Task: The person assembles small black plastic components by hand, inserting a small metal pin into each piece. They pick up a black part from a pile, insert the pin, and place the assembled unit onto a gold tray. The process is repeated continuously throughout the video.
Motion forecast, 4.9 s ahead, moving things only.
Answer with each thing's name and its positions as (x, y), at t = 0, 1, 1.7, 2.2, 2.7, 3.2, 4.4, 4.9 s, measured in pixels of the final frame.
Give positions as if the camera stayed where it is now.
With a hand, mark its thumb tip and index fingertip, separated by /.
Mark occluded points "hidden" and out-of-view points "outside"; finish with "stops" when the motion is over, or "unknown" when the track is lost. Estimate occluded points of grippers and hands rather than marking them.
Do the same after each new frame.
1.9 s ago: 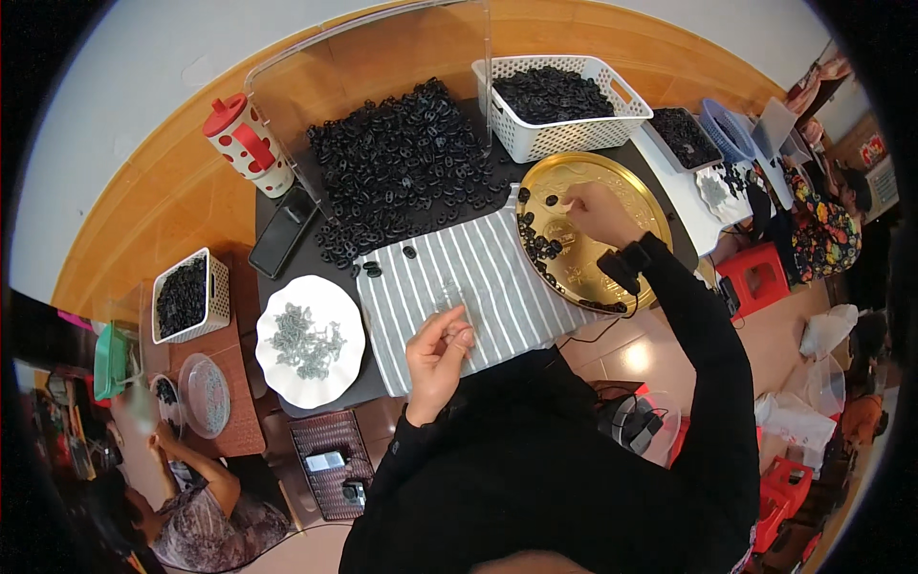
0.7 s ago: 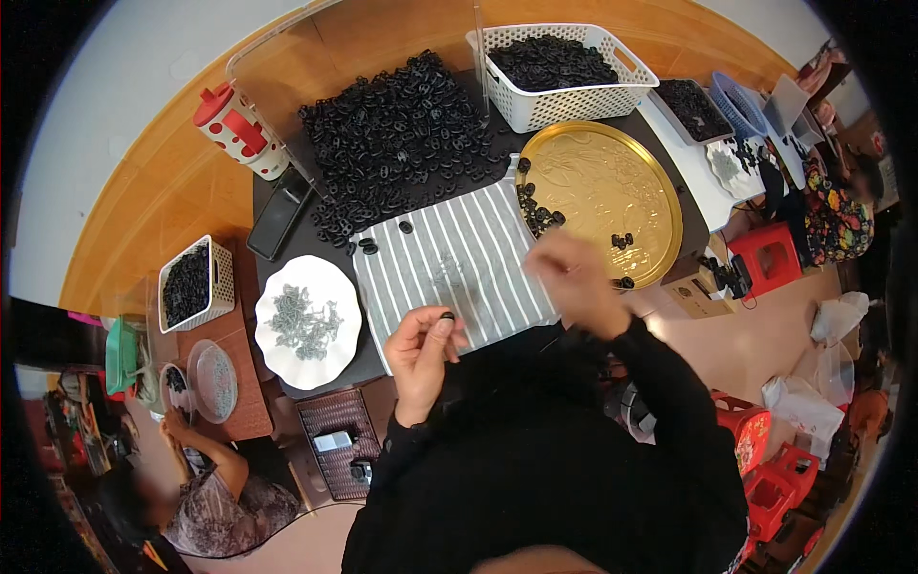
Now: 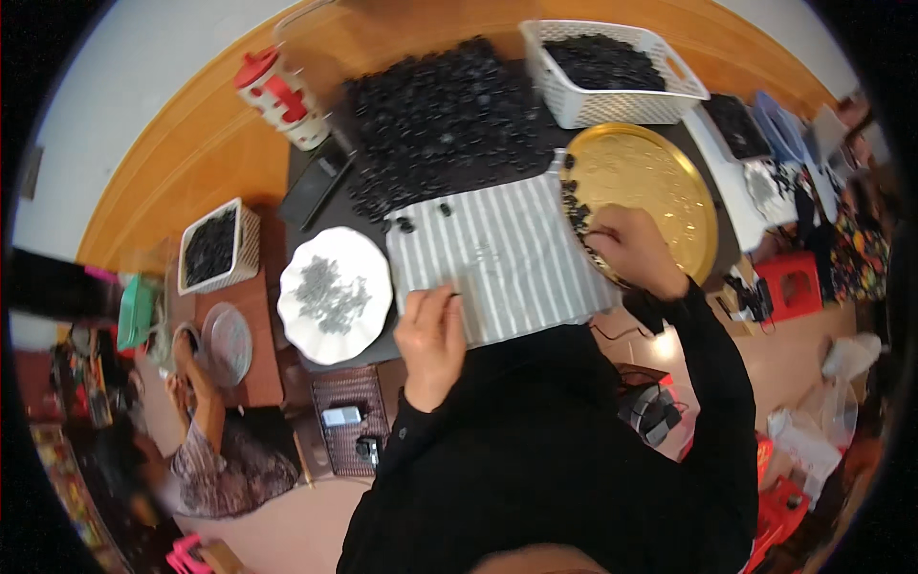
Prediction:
black oval plastic piece: (455, 294) (472, 304) (495, 301) (497, 304) (496, 306) (497, 310) (426, 317) (443, 311)
black oval plastic frame: (585, 234) hidden hidden hidden (451, 295) (451, 295) (450, 299) (537, 289)
small metal pin: hidden hidden (498, 298) (500, 298) (497, 300) hidden (420, 315) (438, 308)
left hand: (453, 301)/(450, 288) (474, 311)/(475, 297) (490, 307)/(497, 295) (491, 309)/(495, 288) (492, 314)/(496, 288) (492, 315)/(496, 293) (417, 322)/(416, 308) (435, 316)/(434, 305)
right hand: (593, 239)/(594, 236) (502, 275)/(504, 272) (509, 296)/(500, 293) (517, 296)/(508, 293) (515, 298)/(506, 293) (511, 302)/(503, 299) (468, 305)/(470, 299) (551, 285)/(540, 279)

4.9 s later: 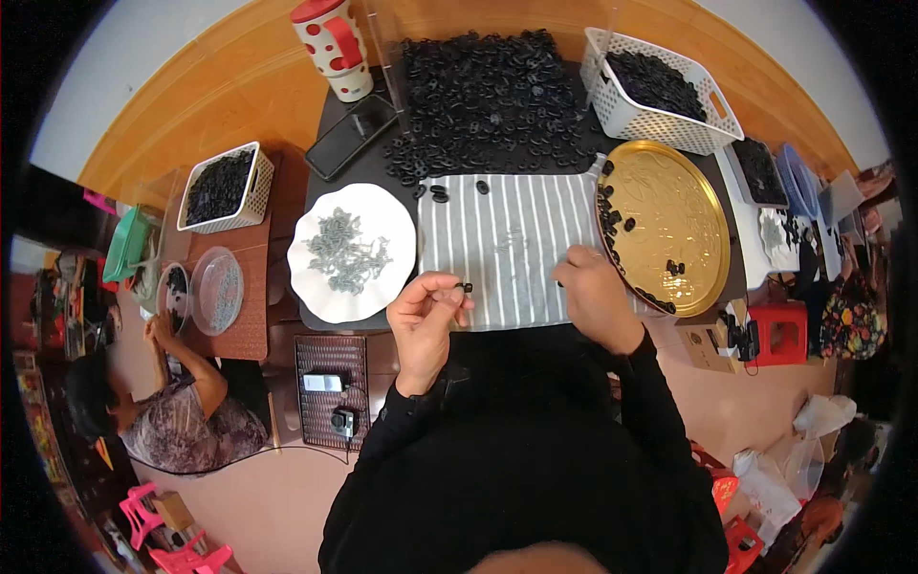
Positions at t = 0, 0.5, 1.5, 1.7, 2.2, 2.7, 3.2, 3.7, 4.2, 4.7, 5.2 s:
black oval plastic piece: (466, 287) (505, 290) (545, 272) (545, 274) (542, 277) (541, 272) (541, 273) (540, 275) (539, 278) (544, 275) hidden
black oval plastic frame: (559, 283) (549, 271) (553, 260) (550, 262) (542, 268) (543, 268) (543, 270) (542, 272) (541, 276) (546, 273) hidden
small metal pin: (460, 284) (500, 285) (542, 268) hidden hidden hidden hidden hidden hidden hidden hidden
left hand: (456, 291)/(457, 280) (495, 293)/(494, 264) (536, 281)/(540, 253) (537, 282)/(541, 255) (534, 280)/(539, 258) (532, 279)/(538, 257) (534, 282)/(540, 259) (533, 283)/(540, 262) (531, 285)/(536, 268) (537, 286)/(540, 262) (541, 285)/(546, 259)
right hand: (571, 282)/(562, 274) (558, 280)/(560, 271) (562, 261)/(557, 256) (560, 264)/(555, 259) (552, 271)/(550, 266) (545, 284)/(545, 266) (546, 284)/(547, 262) (548, 284)/(548, 262) (548, 285)/(546, 266) (549, 285)/(547, 270) (686, 140)/(678, 133)

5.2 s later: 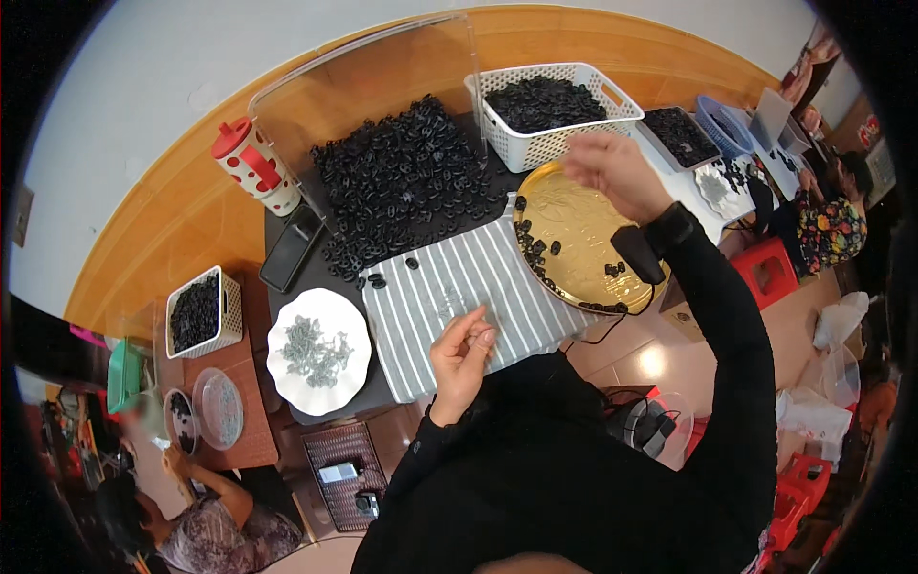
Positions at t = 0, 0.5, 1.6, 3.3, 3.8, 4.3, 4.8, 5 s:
black oval plastic piece: hidden hidden (556, 277) (447, 343) (442, 338) (464, 332) (459, 335) (449, 331)
left hand: (488, 334)/(485, 309) (488, 334)/(488, 316) (488, 336)/(492, 330) (450, 351)/(450, 338) (436, 342)/(434, 328) (460, 338)/(454, 315) (457, 341)/(449, 319) (444, 337)/(432, 316)
right hand: (574, 150)/(566, 146) (542, 247)/(532, 233) (569, 283)/(566, 281) (477, 331)/(477, 325) (463, 321)/(463, 318) (466, 322)/(464, 326) (463, 330)/(460, 332) (489, 308)/(484, 305)

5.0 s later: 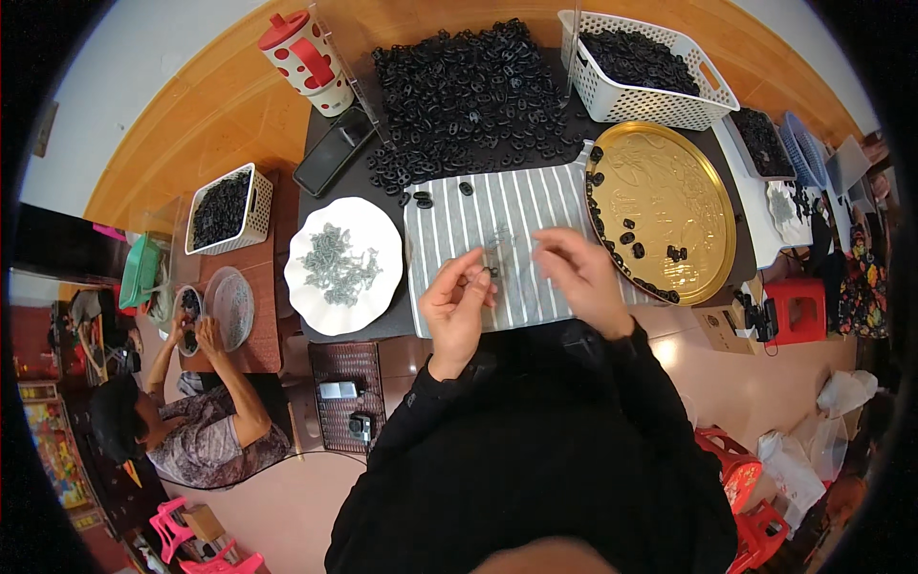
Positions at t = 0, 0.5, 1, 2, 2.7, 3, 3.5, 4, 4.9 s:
black oval plastic piece: (492, 271) (487, 269) (487, 269) (493, 271) (494, 269) (492, 271) (537, 273) stops
small metal pin: (486, 268) (482, 265) (482, 265) (488, 268) (488, 267) (486, 268) (534, 269) hidden hidden
black oval plastic frame: hidden (635, 245) (552, 265) (529, 244) (538, 255) (543, 264) (542, 256) (536, 261) (531, 262)
left hand: (486, 276)/(478, 250) (479, 274)/(476, 249) (479, 273)/(477, 250) (487, 274)/(486, 252) (487, 275)/(487, 252) (485, 274)/(484, 252) (529, 280)/(530, 253) stops
right hand: (542, 257)/(538, 251) (641, 251)/(643, 244) (567, 274)/(557, 260) (535, 254)/(539, 243) (556, 270)/(545, 261) (555, 267)/(546, 258) (553, 255)/(543, 249) (547, 258)/(536, 252) (543, 260)/(535, 255)

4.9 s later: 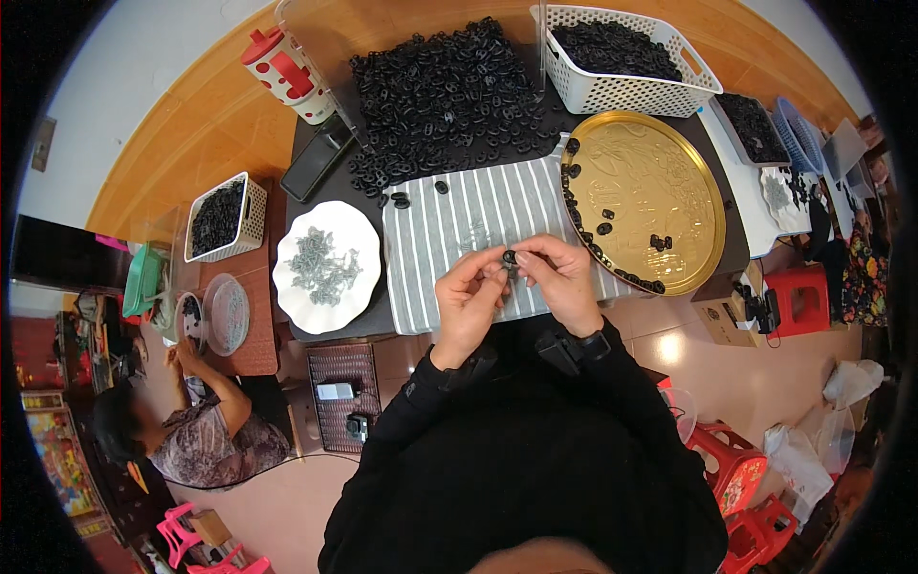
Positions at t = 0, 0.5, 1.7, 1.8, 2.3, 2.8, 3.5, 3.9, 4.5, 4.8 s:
black oval plastic frame: (509, 257) (506, 260) (507, 265) (506, 267) (503, 270) (504, 270) (514, 281) stops
left hand: (503, 274)/(504, 249) (499, 270)/(502, 248) (501, 277)/(505, 256) (500, 277)/(505, 256) (498, 279)/(501, 260) (499, 279)/(501, 262) (500, 284)/(510, 275) (502, 293)/(510, 284) (507, 289)/(513, 274) (509, 290)/(513, 264)
right hand: (521, 254)/(513, 249) (514, 275)/(508, 254) (514, 278)/(509, 255) (515, 277)/(508, 256) (514, 278)/(509, 259) (514, 279)/(508, 260) (528, 285)/(524, 279) (526, 291)/(528, 288) (533, 283)/(526, 277) (523, 283)/(520, 278)

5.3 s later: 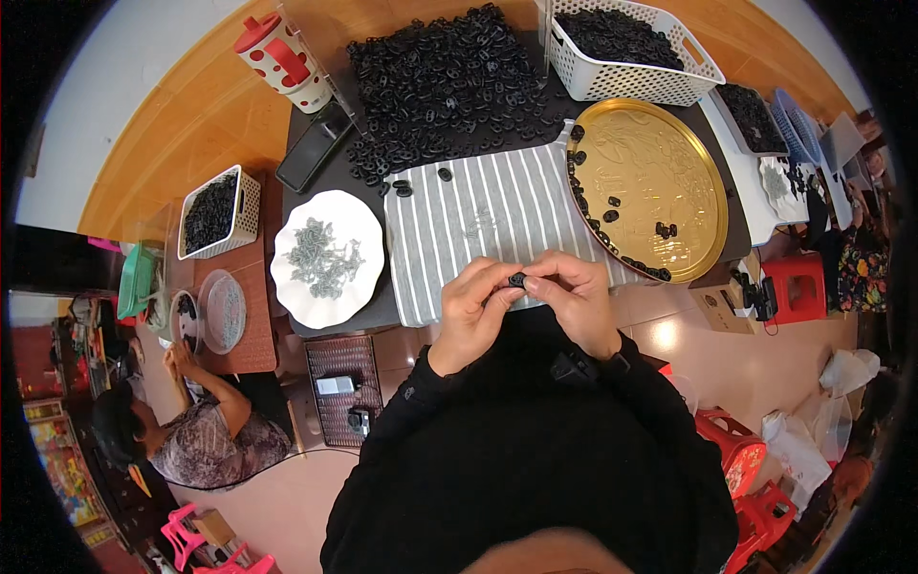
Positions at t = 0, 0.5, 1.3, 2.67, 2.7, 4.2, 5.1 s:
black oval plastic piece: (611, 215) (611, 215) (611, 215) (611, 215) (611, 215) (445, 260) (446, 266)
small black plastic insert: (614, 201) (614, 201) (614, 201) (614, 201) (614, 201) (612, 199) (569, 255)
left hand: (515, 287)/(518, 266) (515, 288)/(516, 267) (507, 276)/(508, 253) (495, 283)/(495, 267) (496, 282)/(496, 266) (446, 265)/(443, 245) (446, 272)/(444, 260)
right hand: (529, 280)/(525, 278) (527, 280)/(525, 277) (647, 100)/(635, 93) (581, 262)/(582, 262) (589, 256)/(591, 255) (628, 201)/(623, 191) (577, 255)/(576, 249)

